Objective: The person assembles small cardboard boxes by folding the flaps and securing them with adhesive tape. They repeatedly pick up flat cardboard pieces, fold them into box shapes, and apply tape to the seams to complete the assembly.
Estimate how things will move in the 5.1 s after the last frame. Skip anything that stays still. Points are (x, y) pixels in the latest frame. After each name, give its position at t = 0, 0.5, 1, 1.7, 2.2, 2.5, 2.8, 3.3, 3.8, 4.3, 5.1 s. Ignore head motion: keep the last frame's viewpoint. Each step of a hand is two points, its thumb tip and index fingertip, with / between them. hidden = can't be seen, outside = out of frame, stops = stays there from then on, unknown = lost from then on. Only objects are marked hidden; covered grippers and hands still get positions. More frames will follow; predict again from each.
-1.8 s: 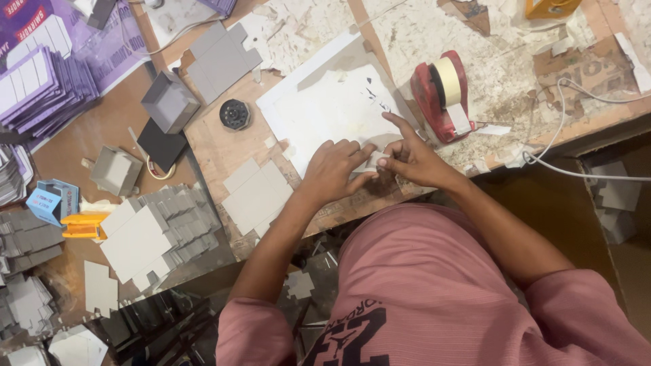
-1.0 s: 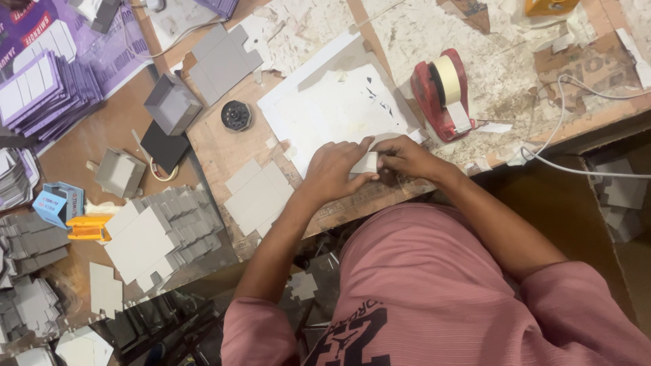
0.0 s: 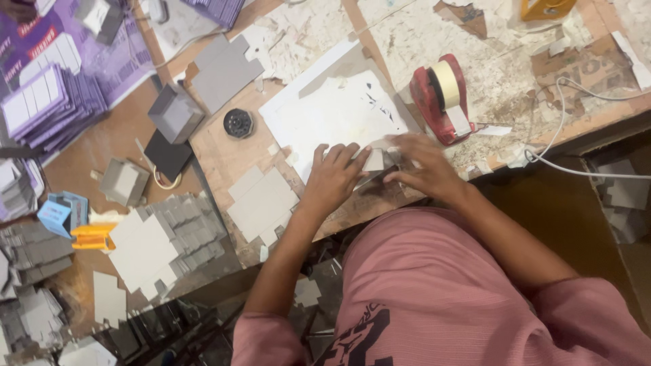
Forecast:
strip of masking tape: hidden (457, 115) (498, 119) (497, 115) (504, 108) (528, 109) (437, 118) (387, 110) (373, 123) (381, 127) (395, 129)
strip of masking tape: hidden hidden hidden (460, 139) (468, 134) (490, 148) (412, 168) (384, 156) (376, 159) hidden hidden
left hand: (368, 173)/(368, 145) (366, 171)/(367, 147) (365, 170)/(366, 146) (366, 172)/(367, 148) (367, 171)/(367, 149) (366, 171)/(367, 146) (368, 172)/(369, 145) (371, 173)/(369, 147) (371, 172)/(370, 148) (373, 176)/(369, 151) (372, 163)/(351, 140)
right hand: (395, 169)/(393, 143) (462, 123)/(453, 130) (479, 132)/(486, 116) (460, 145)/(491, 109) (468, 149)/(488, 110) (489, 149)/(524, 114) (418, 164)/(438, 111) (383, 158)/(382, 109) (371, 173)/(369, 124) (375, 165)/(379, 128) (384, 164)/(389, 128)

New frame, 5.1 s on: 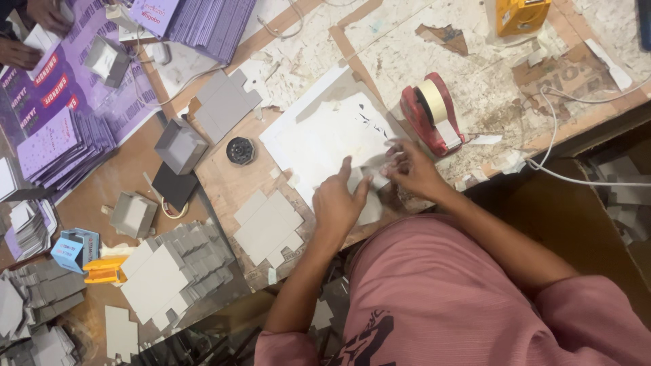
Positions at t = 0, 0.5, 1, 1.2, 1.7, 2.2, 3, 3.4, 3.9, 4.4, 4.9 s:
grey cardboard box: (370, 190) (380, 192) (382, 189) (383, 189) (384, 193) (384, 192) (382, 197) (387, 207) (474, 226) hidden hidden
strip of masking tape: (392, 144) (397, 162) (399, 159) (413, 165) (395, 194) (391, 192) hidden hidden hidden hidden hidden
left hand: (371, 178)/(350, 158) (386, 192)/(376, 178) (386, 181)/(372, 184) (386, 181)/(371, 185) (386, 180)/(372, 184) (387, 180)/(373, 183) (386, 195)/(374, 193) (398, 242)/(393, 237) (389, 239)/(384, 224) (284, 243)/(251, 191) (279, 234)/(248, 202)
right hand: (385, 178)/(386, 144) (394, 196)/(387, 163) (396, 184)/(389, 156) (411, 173)/(404, 162) (394, 196)/(404, 150) (393, 196)/(394, 157) (404, 194)/(391, 188) (423, 239)/(420, 220) (500, 268)/(503, 247) (564, 260)/(585, 243) (329, 240)/(324, 218)

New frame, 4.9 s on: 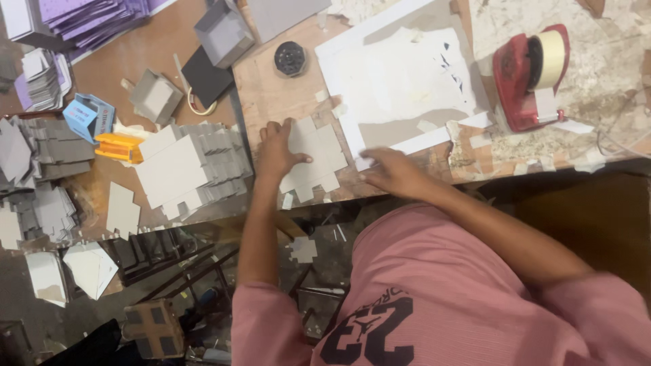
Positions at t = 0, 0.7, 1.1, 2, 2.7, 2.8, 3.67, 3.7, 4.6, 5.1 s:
grey cardboard box blank: (311, 159) (298, 156) (300, 155) (427, 106) (429, 110) stops
strip of masking tape: hidden hidden hidden hidden hidden hidden (540, 114) (539, 116) (612, 87) (582, 118)
strip of masking tape: hidden hidden hidden hidden hidden hidden hidden hidden (538, 107) (532, 158)
left hand: (308, 162)/(284, 119) (280, 164)/(259, 163) (300, 173)/(291, 163) (429, 114)/(433, 84) (427, 120)/(435, 88) (428, 118)/(436, 87) (424, 120)/(434, 88) stops
right hand: (364, 180)/(363, 157) (321, 165)/(333, 138) (352, 163)/(352, 114) (440, 118)/(440, 83) (435, 127)/(444, 85) (460, 131)/(482, 94) (541, 126)/(533, 129) (539, 128)/(535, 131) (543, 114)/(597, 91) (542, 151)/(594, 117)

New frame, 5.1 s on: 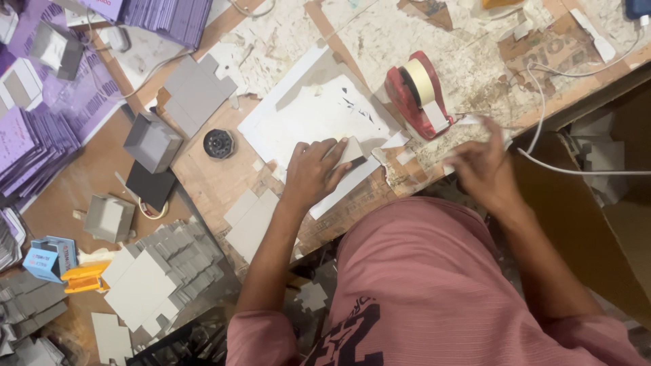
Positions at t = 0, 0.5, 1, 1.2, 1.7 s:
strip of masking tape: (472, 119) (358, 99) (341, 104) (352, 102) (365, 114)
strip of masking tape: (450, 163) (361, 149) (351, 150) (350, 155) hidden
right hand: (454, 155)/(480, 116) (363, 146)/(354, 98) (349, 151)/(341, 102) (351, 156)/(349, 101) (360, 145)/(364, 117)

